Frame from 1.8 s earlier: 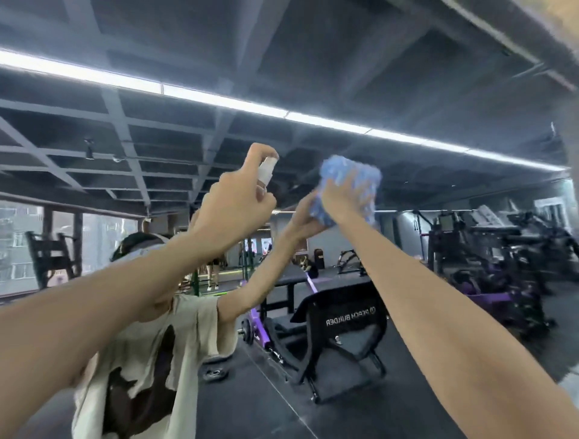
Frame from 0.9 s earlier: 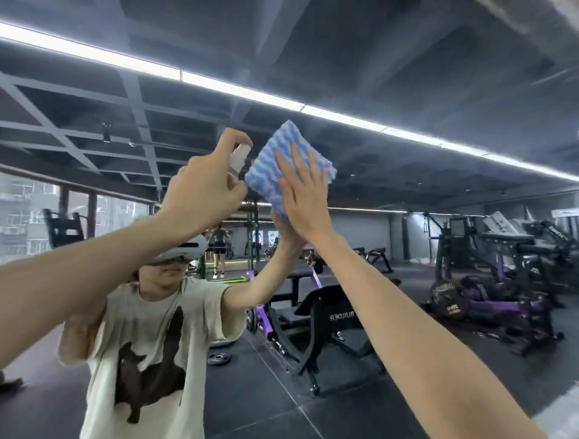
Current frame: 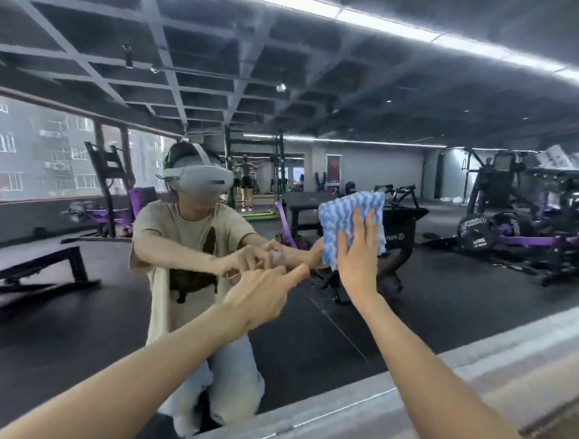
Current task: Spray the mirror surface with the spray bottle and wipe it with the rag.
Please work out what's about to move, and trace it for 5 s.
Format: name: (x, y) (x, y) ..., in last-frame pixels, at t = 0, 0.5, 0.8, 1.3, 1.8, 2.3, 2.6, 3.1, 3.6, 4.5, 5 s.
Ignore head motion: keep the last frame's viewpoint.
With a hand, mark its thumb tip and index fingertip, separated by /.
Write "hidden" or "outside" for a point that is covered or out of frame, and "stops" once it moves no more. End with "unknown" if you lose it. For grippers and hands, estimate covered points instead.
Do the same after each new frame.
small clear spray bottle with white nozzle: (274, 276) (324, 272) (350, 270) (387, 316) (417, 324) (416, 303) (444, 337) (463, 333) (501, 249) (523, 220) (511, 294)
blue and white wavy-striped rag: (352, 228) (355, 268) (360, 273) (341, 278) (312, 256) (346, 237) (360, 334) (386, 306) (424, 192) (469, 135) (429, 257)
left hand: (283, 282)/(304, 268) (360, 302)/(363, 275) (361, 270)/(355, 245) (360, 286)/(353, 270) (330, 261)/(336, 231) (366, 252)/(376, 223) (368, 349)/(373, 330) (389, 320)/(397, 308) (443, 210)/(454, 189) (494, 149)/(502, 123) (435, 272)/(434, 260)
right hand: (341, 228)/(356, 206) (360, 296)/(362, 263) (357, 302)/(356, 280) (376, 311)/(396, 281) (411, 322)/(424, 298) (408, 300)/(422, 275) (433, 333)/(444, 308) (452, 331)/(467, 308) (490, 249)/(510, 228) (513, 220)/(529, 196) (497, 296)/(509, 275)

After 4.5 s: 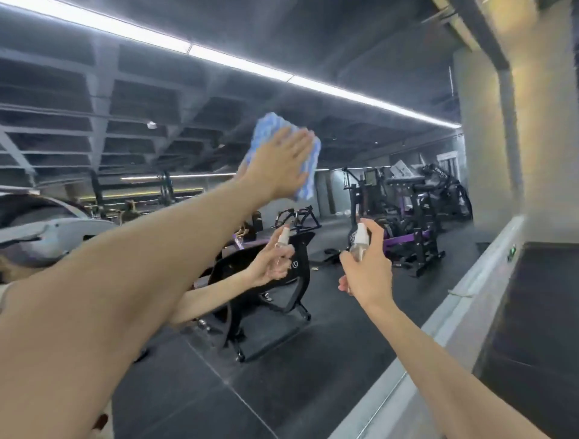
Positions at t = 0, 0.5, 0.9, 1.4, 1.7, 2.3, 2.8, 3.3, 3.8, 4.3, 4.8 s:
small clear spray bottle with white nozzle: (358, 253) (366, 359) (371, 382) (388, 388) (393, 391) (260, 381) (220, 282) (183, 246) (120, 203) outside outside
blue and white wavy-striped rag: (281, 157) (272, 324) (288, 310) (323, 322) (312, 367) (81, 251) outside outside outside outside outside
left hand: (310, 170)/(312, 140) (278, 350)/(281, 324) (307, 323)/(318, 284) (336, 340)/(343, 308) (334, 400)/(350, 387) (115, 272)/(130, 218) outside outside outside outside outside
right hand: (349, 255)/(357, 222) (353, 366)/(358, 332) (365, 384)/(372, 351) (378, 390)/(388, 360) (383, 388)/(393, 359) (249, 388)/(256, 329) (206, 281)/(220, 237) (167, 247)/(174, 188) (96, 207)/(97, 125) outside outside

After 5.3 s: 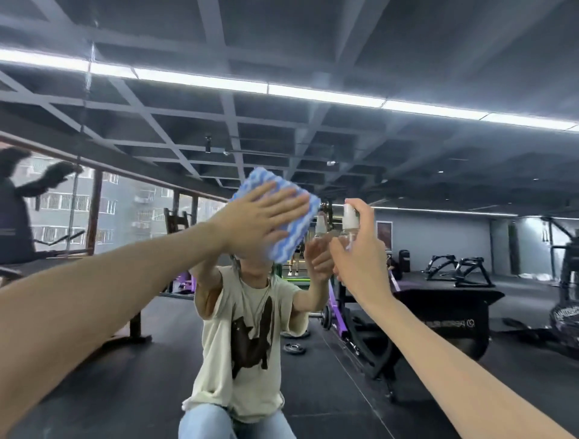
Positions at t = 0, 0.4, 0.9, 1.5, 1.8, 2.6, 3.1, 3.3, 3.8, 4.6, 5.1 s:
small clear spray bottle with white nozzle: (348, 239) (319, 253) (325, 295) (359, 346) (364, 374) outside (458, 372) (467, 319) (503, 317) (326, 194) (200, 182)
blue and white wavy-striped rag: (274, 215) (182, 159) (243, 228) (290, 358) (287, 274) outside (362, 291) (364, 226) (400, 242) (365, 228) (328, 154)
left hand: (289, 229)/(304, 201) (207, 159)/(194, 125) (266, 234)/(269, 199) (303, 382)/(330, 357) (311, 285)/(313, 248) outside (375, 311)/(393, 286) (392, 241)/(398, 208) (426, 256)/(439, 228) (336, 203)/(328, 193) (213, 166)/(199, 172)
right hand: (338, 238)/(344, 200) (305, 252)/(311, 214) (311, 293)/(317, 259) (344, 338)/(355, 307) (353, 372)/(362, 336) outside/(420, 401) (443, 369)/(462, 339) (455, 318)/(475, 289) (482, 308)/(511, 283) (353, 230)/(367, 209) (313, 142)/(346, 127)

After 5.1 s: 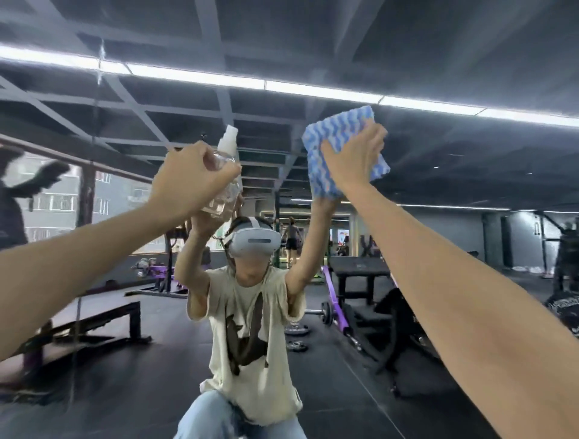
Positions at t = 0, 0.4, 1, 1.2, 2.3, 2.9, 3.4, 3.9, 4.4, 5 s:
small clear spray bottle with white nozzle: (222, 181) (219, 203) (251, 237) (251, 257) (309, 290) (280, 413) outside outside (148, 369) (145, 163)
blue and white wavy-striped rag: (345, 151) (321, 144) (322, 246) (403, 259) (387, 278) outside outside outside (227, 353) (217, 158)
left hand: (236, 164)/(219, 171) (237, 189)/(220, 194) (270, 220)/(251, 222) (268, 246)/(250, 245) (324, 277)/(311, 279) (295, 398)/(280, 391) outside outside (160, 347)/(157, 351) (157, 131)/(162, 158)
right hand: (330, 138)/(362, 124) (303, 137)/(324, 113) (303, 249)/(310, 217) (396, 251)/(416, 232) (353, 277)/(385, 254) (403, 422)/outside outside outside (217, 378)/(195, 355) (197, 164)/(198, 138)

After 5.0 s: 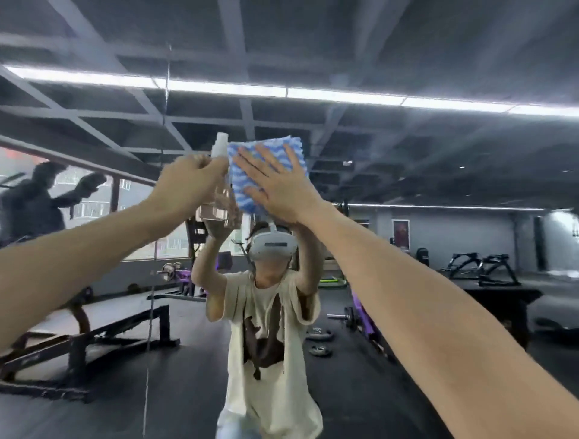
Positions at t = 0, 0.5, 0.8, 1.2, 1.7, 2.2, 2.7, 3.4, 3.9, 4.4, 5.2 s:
small clear spray bottle with white nozzle: (215, 186) (263, 150) (233, 150) (181, 134) outside outside outside outside outside outside outside
blue and white wavy-striped rag: (268, 176) (399, 156) (285, 139) (286, 96) outside outside outside outside outside outside outside
left hand: (228, 157)/(227, 179) (273, 113)/(268, 138) (236, 114)/(230, 139) (194, 103)/(186, 120) outside outside outside outside outside outside outside
right hand: (252, 182)/(249, 157) (383, 151)/(398, 128) (258, 147)/(260, 114) (262, 83)/(281, 58) outside outside outside outside outside outside outside

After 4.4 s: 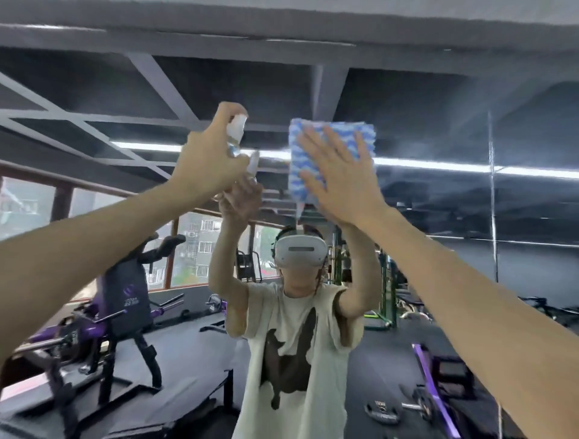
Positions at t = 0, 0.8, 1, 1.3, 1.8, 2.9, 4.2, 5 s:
small clear spray bottle with white nozzle: (231, 152) (246, 142) (236, 153) (240, 176) (58, 175) (149, 186) (283, 221) (282, 368)
blue and white wavy-striped rag: (332, 161) (318, 110) (427, 100) (354, 171) (200, 158) (361, 129) (344, 300) (416, 286)
left hand: (249, 150)/(244, 110) (258, 144)/(260, 108) (245, 158)/(249, 119) (254, 179)/(252, 146) (70, 181)/(81, 134) (160, 198)/(170, 147) (304, 218)/(301, 179) (285, 365)/(295, 325)
right hand: (304, 170)/(303, 135) (299, 115)/(292, 84) (409, 85)/(433, 62) (325, 178)/(325, 147) (171, 165)/(171, 136) (333, 124)/(353, 97) (316, 313)/(310, 273) (388, 283)/(404, 249)

